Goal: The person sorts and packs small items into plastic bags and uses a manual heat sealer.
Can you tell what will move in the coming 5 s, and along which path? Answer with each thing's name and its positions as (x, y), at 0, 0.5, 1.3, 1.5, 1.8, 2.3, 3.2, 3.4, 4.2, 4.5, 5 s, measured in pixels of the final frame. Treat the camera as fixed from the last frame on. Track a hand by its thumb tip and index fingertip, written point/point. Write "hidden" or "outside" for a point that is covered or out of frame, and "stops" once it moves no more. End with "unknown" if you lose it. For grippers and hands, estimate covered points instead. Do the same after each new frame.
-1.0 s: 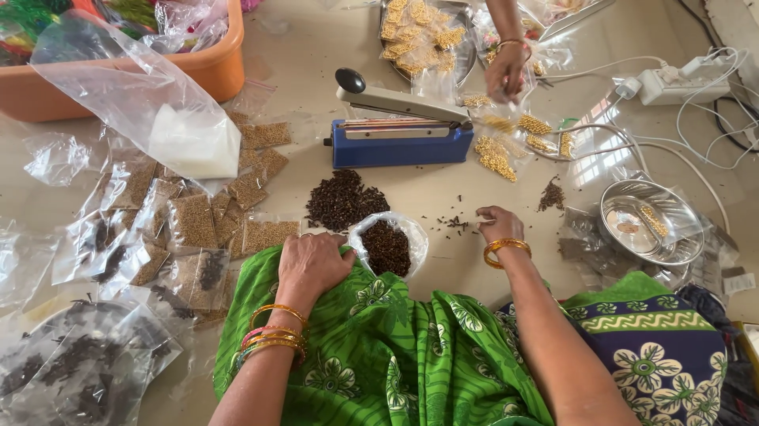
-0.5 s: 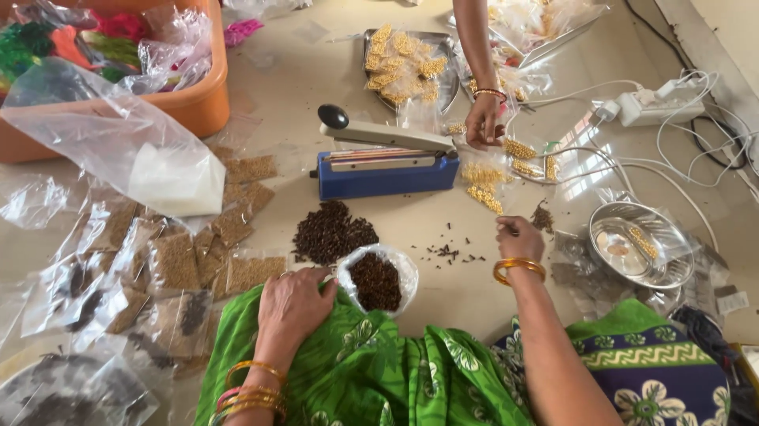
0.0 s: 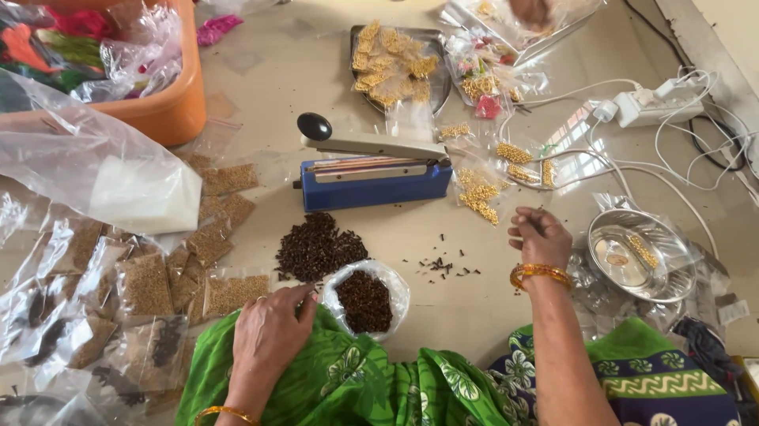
white plastic bag of cloves: (365, 299) (365, 299) (365, 299) (363, 296) (372, 289) (376, 297) (378, 295) (382, 292) (381, 310) (385, 318) (388, 318)
handful of loose cloves: hidden hidden hidden hidden hidden hidden hidden hidden hidden (404, 291) (437, 272)
left hand: (313, 300)/(308, 290) (313, 298)/(307, 298) (322, 302)/(318, 296) (343, 314)/(344, 287) (339, 300)/(342, 294) (334, 306)/(346, 290) (353, 295)/(358, 285) (354, 295)/(361, 284) (352, 301)/(362, 288) (345, 296)/(355, 282) (353, 312)/(366, 300)
right hand: (520, 219)/(519, 211) (475, 260)/(470, 249) (380, 241)/(383, 237) (378, 289)/(399, 280) (402, 286)/(406, 294) (416, 303)/(423, 312) (374, 304)/(369, 280) (369, 307)/(364, 296) (388, 313)/(389, 303) (396, 297)/(396, 291) (461, 253)/(458, 248)

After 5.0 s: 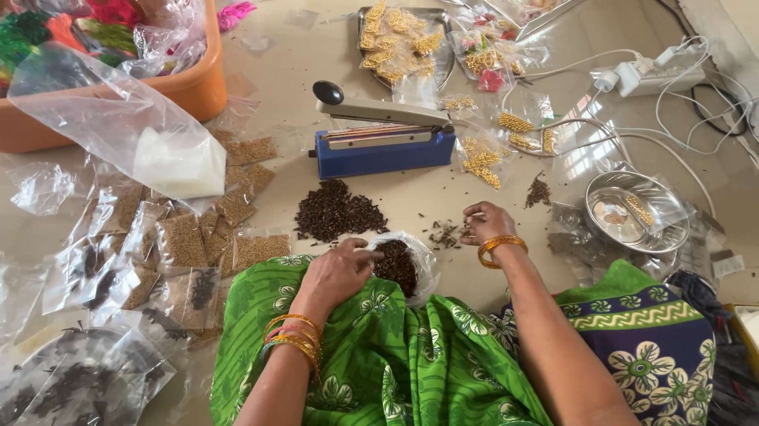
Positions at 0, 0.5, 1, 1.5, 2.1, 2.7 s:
white plastic bag of cloves: (401, 266) (384, 263) (364, 255) stops
left hand: (369, 264)/(380, 255) (350, 256)/(353, 256) (302, 259)/(298, 263) (282, 252)/(280, 260) (286, 248)/(278, 259) (289, 246)/(282, 258)
right hand: (468, 219)/(465, 215) (486, 228)/(475, 223) (472, 235)/(459, 227) (490, 217)/(481, 209) (482, 236)/(471, 230) (489, 235)/(476, 223)

